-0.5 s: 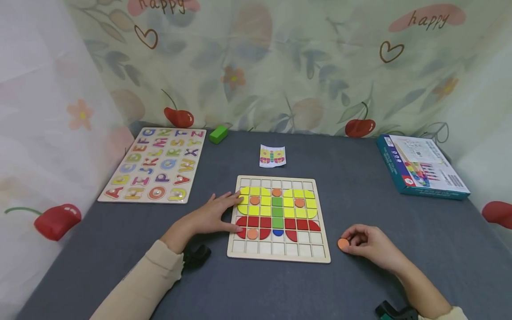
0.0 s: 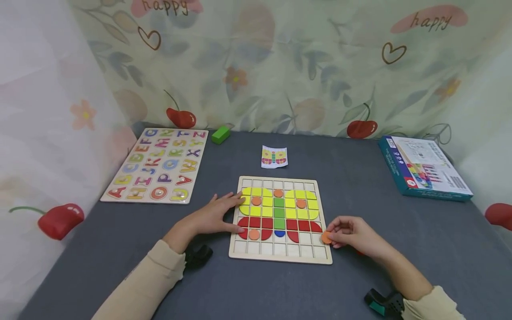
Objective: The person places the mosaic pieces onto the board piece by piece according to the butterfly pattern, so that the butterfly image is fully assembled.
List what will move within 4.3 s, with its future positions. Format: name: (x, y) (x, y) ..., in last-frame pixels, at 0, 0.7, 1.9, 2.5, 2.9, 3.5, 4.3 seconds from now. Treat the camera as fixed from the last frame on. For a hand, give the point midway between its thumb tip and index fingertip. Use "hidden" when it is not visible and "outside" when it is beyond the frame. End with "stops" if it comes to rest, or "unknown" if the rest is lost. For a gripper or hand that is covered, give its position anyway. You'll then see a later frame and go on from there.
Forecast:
orange round mosaic piece: (326, 237) (307, 237) stops
red quarter-circle mosaic piece: hidden hidden (364, 251) (361, 248) (358, 247) (329, 240) (317, 238)
right hand: (324, 230) (305, 231) (350, 232) (354, 245) (350, 245) (323, 234) (320, 227)

